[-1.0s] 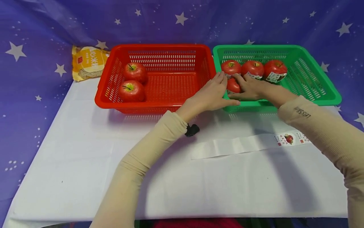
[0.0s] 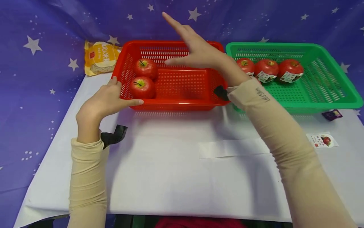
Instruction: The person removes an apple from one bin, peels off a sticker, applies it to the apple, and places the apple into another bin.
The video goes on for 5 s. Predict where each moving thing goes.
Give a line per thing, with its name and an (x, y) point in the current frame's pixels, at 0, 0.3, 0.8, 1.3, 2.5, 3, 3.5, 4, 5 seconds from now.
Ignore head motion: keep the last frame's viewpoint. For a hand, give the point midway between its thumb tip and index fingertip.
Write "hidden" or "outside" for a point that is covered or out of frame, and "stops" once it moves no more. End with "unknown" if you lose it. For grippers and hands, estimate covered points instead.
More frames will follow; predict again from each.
red apple: (143, 88) (143, 88) (141, 90) (150, 79) (199, 128) stops
white sticker backing strip: (263, 146) (263, 146) (263, 146) (263, 146) (263, 146) (263, 146) (247, 146) (252, 148) (251, 161)
apple-print sticker: (322, 141) (322, 141) (322, 141) (322, 141) (322, 141) (322, 141) (322, 141) (304, 142) (272, 144)
apple-print sticker: (323, 140) (323, 140) (323, 140) (323, 140) (323, 140) (323, 140) (323, 140) (313, 134) hidden
right hand: (164, 39) (135, 68) (137, 90) (148, 83) (195, 130) (213, 133) (248, 145) (258, 145) (252, 141)

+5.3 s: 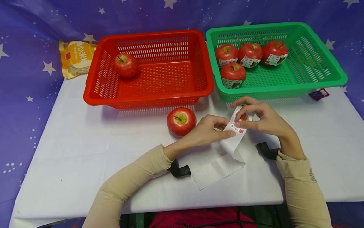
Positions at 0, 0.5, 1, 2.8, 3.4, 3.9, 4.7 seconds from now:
white sticker backing strip: (230, 145) (225, 139) (224, 139) (225, 138) (222, 138) (217, 136) (203, 140)
apple-print sticker: (239, 124) (235, 115) (234, 117) (304, 98) (231, 116) (233, 110) (219, 117)
left hand: (234, 132) (230, 122) (228, 124) (231, 124) (228, 112) (231, 120) (214, 120)
right hand: (236, 124) (233, 120) (232, 125) (301, 93) (227, 116) (238, 102) (216, 114)

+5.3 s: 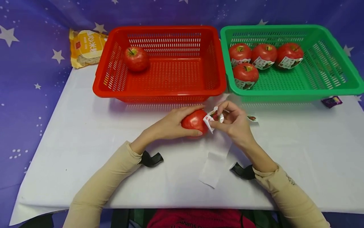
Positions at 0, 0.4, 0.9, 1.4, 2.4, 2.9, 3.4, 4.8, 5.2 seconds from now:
red apple: (194, 122) (206, 119) (208, 119) (207, 119) (208, 120) (207, 121) (211, 122) (213, 123) (214, 124)
apple-print sticker: (213, 118) (217, 114) (219, 113) (219, 112) (209, 119) (211, 118) (214, 119) (215, 123) (217, 126)
left hand: (202, 118) (210, 110) (214, 111) (210, 109) (209, 113) (210, 115) (212, 115) (217, 118) (219, 119)
right hand: (214, 121) (217, 116) (217, 114) (216, 111) (210, 111) (210, 110) (214, 105) (215, 102) (213, 111)

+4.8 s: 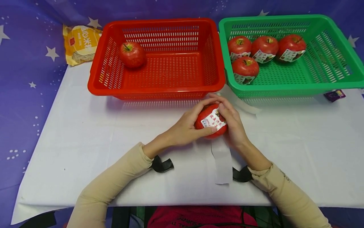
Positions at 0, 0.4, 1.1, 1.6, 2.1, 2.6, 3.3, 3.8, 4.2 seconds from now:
red apple: (211, 121) (212, 122) (298, 83) (321, 31) (280, 58) (272, 70) (271, 70) (271, 72) hidden
apple-print sticker: (214, 120) (216, 124) (303, 100) (319, 40) (278, 68) (270, 80) (269, 81) (272, 82) hidden
left hand: (216, 115) (218, 116) (253, 75) (249, 91) (247, 72) (247, 72) (240, 77) (172, 70) unknown
right hand: (214, 99) (212, 108) (297, 77) (322, 25) (282, 54) (273, 65) (272, 61) (245, 25) unknown

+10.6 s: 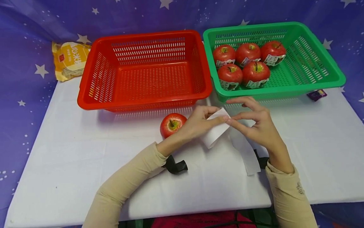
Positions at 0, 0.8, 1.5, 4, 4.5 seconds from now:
white sticker backing strip: (223, 124) (222, 125) (222, 127) (263, 122) (267, 111)
left hand: (227, 117) (224, 122) (224, 126) (224, 125) (210, 117)

